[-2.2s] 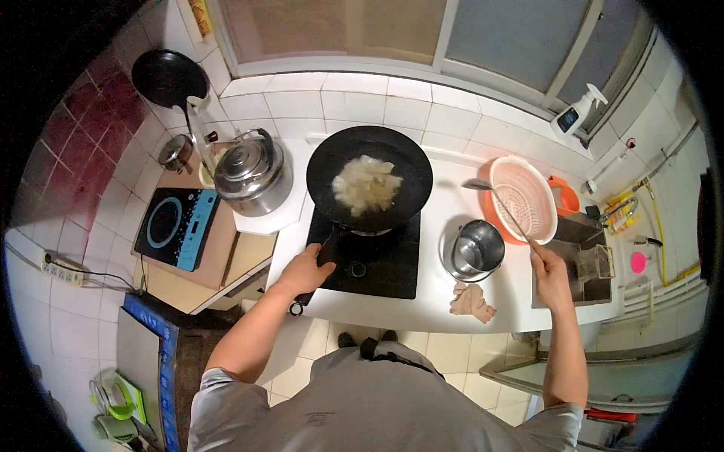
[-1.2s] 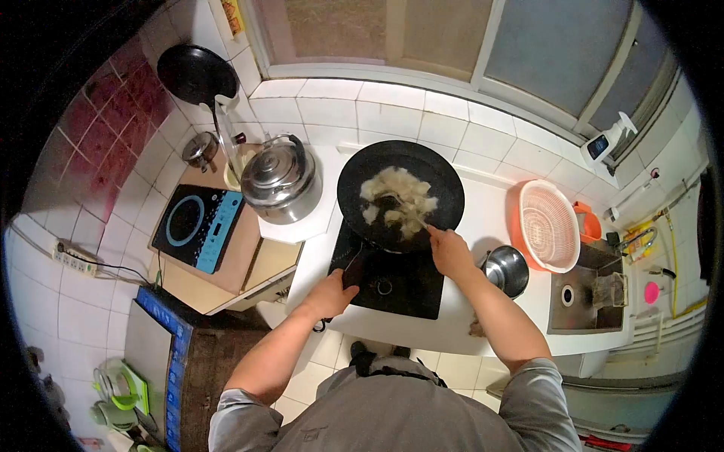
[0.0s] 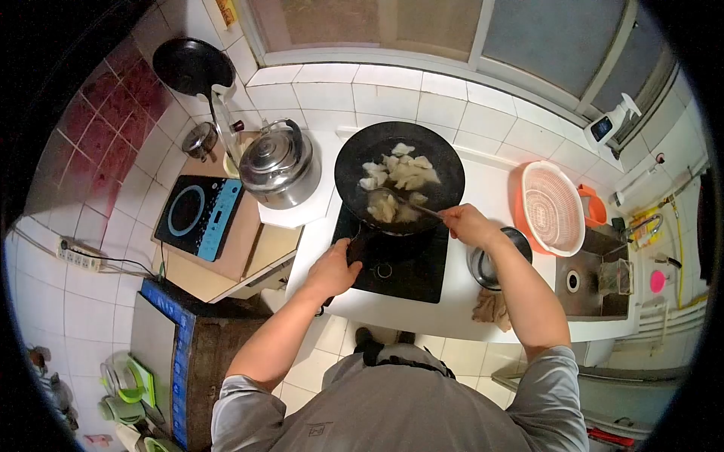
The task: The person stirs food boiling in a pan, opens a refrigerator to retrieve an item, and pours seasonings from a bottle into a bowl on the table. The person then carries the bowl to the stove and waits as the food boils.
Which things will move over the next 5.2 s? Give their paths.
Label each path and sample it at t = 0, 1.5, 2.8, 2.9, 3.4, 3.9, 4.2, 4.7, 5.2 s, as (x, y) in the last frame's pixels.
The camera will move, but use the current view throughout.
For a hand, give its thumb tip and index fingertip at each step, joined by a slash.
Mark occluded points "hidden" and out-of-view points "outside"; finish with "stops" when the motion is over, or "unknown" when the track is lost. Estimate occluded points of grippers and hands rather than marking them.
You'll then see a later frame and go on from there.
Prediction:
long-handled steel ladle: (409, 205) (417, 193) (418, 205) (415, 201) (441, 222) (438, 211) (444, 199) (519, 214) (520, 269)
left hand: (358, 264)/(345, 241) (353, 278)/(335, 262) (352, 277)/(336, 260) (352, 277)/(337, 260) (355, 274)/(341, 257) (354, 273)/(341, 257) (356, 274)/(343, 259) (356, 276)/(343, 260) (420, 301)/(423, 277)
right hand: (444, 220)/(439, 217) (435, 210)/(431, 202) (442, 214)/(438, 213) (448, 215)/(442, 212) (485, 242)/(478, 234) (458, 237)/(455, 225) (465, 233)/(462, 219) (537, 259)/(532, 247) (540, 285)/(533, 277)

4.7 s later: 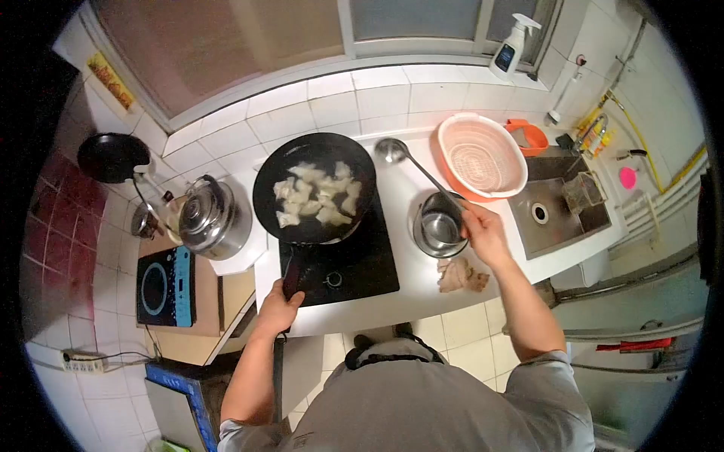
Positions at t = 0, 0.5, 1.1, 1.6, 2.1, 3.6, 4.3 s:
long-handled steel ladle: (428, 177) (457, 229) (478, 223) stops
small steel pot: (440, 224) (440, 224) (440, 224) (445, 222) (457, 218) stops
beige cleaning rag: (462, 275) (462, 275) (460, 276) (491, 245) (499, 224) (505, 235) (507, 228)
left hand: (300, 295)/(287, 284) (360, 298)/(355, 275) (405, 303)/(401, 277) (435, 235)/(426, 227) (453, 240)/(449, 238) (402, 335)/(397, 333) (418, 318)/(413, 318)
right hand: (465, 213)/(457, 203) (484, 237)/(476, 231) (498, 259)/(493, 261) (486, 250)/(482, 234) (503, 230)/(497, 218) (504, 216)/(501, 207) (494, 210)/(494, 214)

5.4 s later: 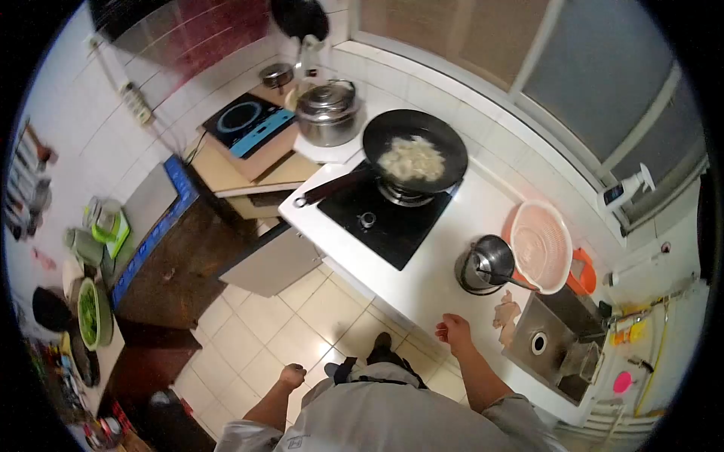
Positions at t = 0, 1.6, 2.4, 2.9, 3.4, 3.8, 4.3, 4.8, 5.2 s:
amber bowl with chopped herbs: hidden outside outside outside outside (154, 451) (144, 448) outside outside
left hand: (305, 371)/(302, 371) outside outside outside outside outside/(156, 451) outside outside outside
right hand: (446, 315)/(442, 317) (198, 423)/(201, 422) outside outside outside (159, 451)/(158, 447) (140, 439)/(141, 436) outside/(141, 451) outside

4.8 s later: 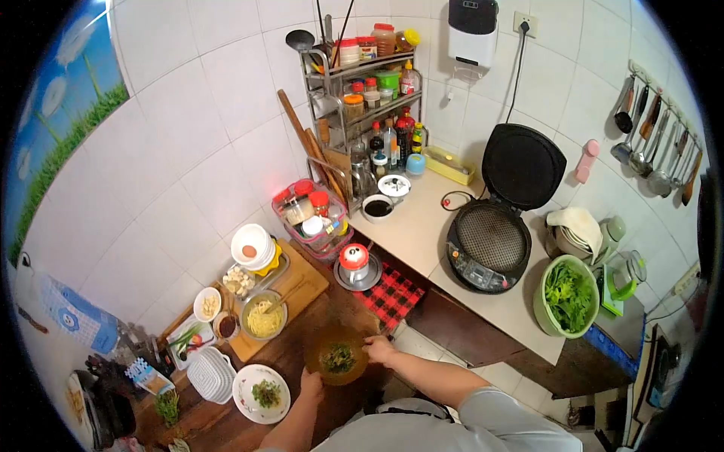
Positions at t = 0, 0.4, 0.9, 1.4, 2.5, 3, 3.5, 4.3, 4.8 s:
amber bowl with chopped herbs: (336, 356) (319, 350) stops
seasoning bottle with yellow cap: hidden hidden hidden hidden (381, 139) (384, 135) (353, 243) (339, 331) (353, 315)
left hand: (324, 373)/(315, 360) (311, 367)/(303, 359) (317, 281)/(308, 277) (392, 142)/(388, 136) (386, 131)/(380, 124) (386, 119)/(378, 109) (321, 235)/(322, 218) (295, 326)/(303, 319) (303, 372)/(295, 364)
right hand: (363, 348)/(365, 341) (338, 336)/(338, 331) (360, 253)/(357, 255) (398, 141)/(398, 142) (373, 141)/(372, 132) (378, 143)/(375, 134) (339, 252)/(328, 243) (335, 344)/(320, 330) (348, 329)/(341, 319)

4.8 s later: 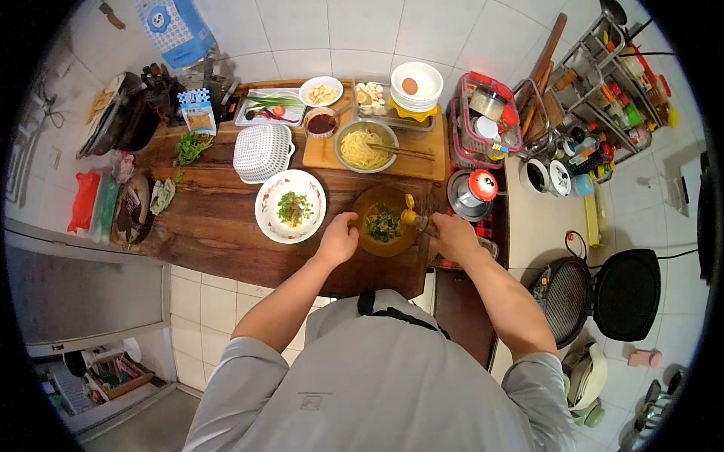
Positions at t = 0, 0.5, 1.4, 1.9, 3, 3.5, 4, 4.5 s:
left hand: (353, 230)/(353, 216) (360, 249)/(351, 221) (361, 249)/(352, 222) (361, 249)/(352, 222) (360, 248)/(352, 221) (360, 248)/(352, 221) (359, 247)/(351, 221) (369, 224)/(363, 197)
right hand: (434, 240)/(438, 226) (436, 241)/(441, 227) (442, 229)/(441, 222) (443, 229)/(441, 221) (443, 227)/(440, 221) (444, 231)/(440, 222) (440, 235)/(440, 223) (423, 243)/(421, 229)

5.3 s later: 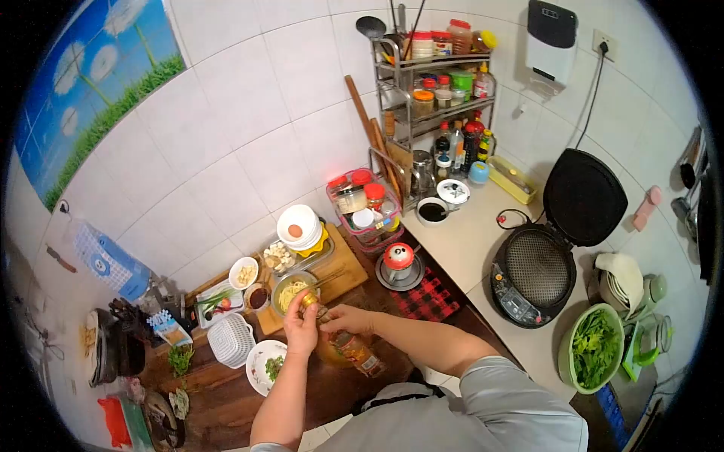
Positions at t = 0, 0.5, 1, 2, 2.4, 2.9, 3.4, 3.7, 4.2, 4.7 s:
amber bowl with chopped herbs: (331, 349) (331, 349) (331, 349) (331, 349) (331, 349) (331, 349) (339, 336) (344, 338) (347, 337) (344, 389)
seasoning bottle with yellow cap: (345, 339) (381, 288) (478, 153) (459, 142) (457, 139) (444, 149) hidden hidden hidden hidden
left hand: (315, 306)/(309, 290) (373, 265)/(365, 244) (474, 162)/(465, 146) (452, 147)/(453, 143) (452, 152)/(449, 147) (431, 214)/(430, 205) (346, 345)/(339, 336) (330, 360)/(314, 356) (333, 358)/(325, 350) (347, 418)/(327, 413)
right hand: (322, 330)/(325, 336) (370, 285)/(362, 273) (467, 168)/(462, 158) (454, 150)/(458, 144) (456, 152)/(458, 145) (431, 211)/(429, 213) (360, 328)/(353, 324) (360, 327)/(355, 320) (361, 322)/(351, 319) (350, 369)/(335, 371)

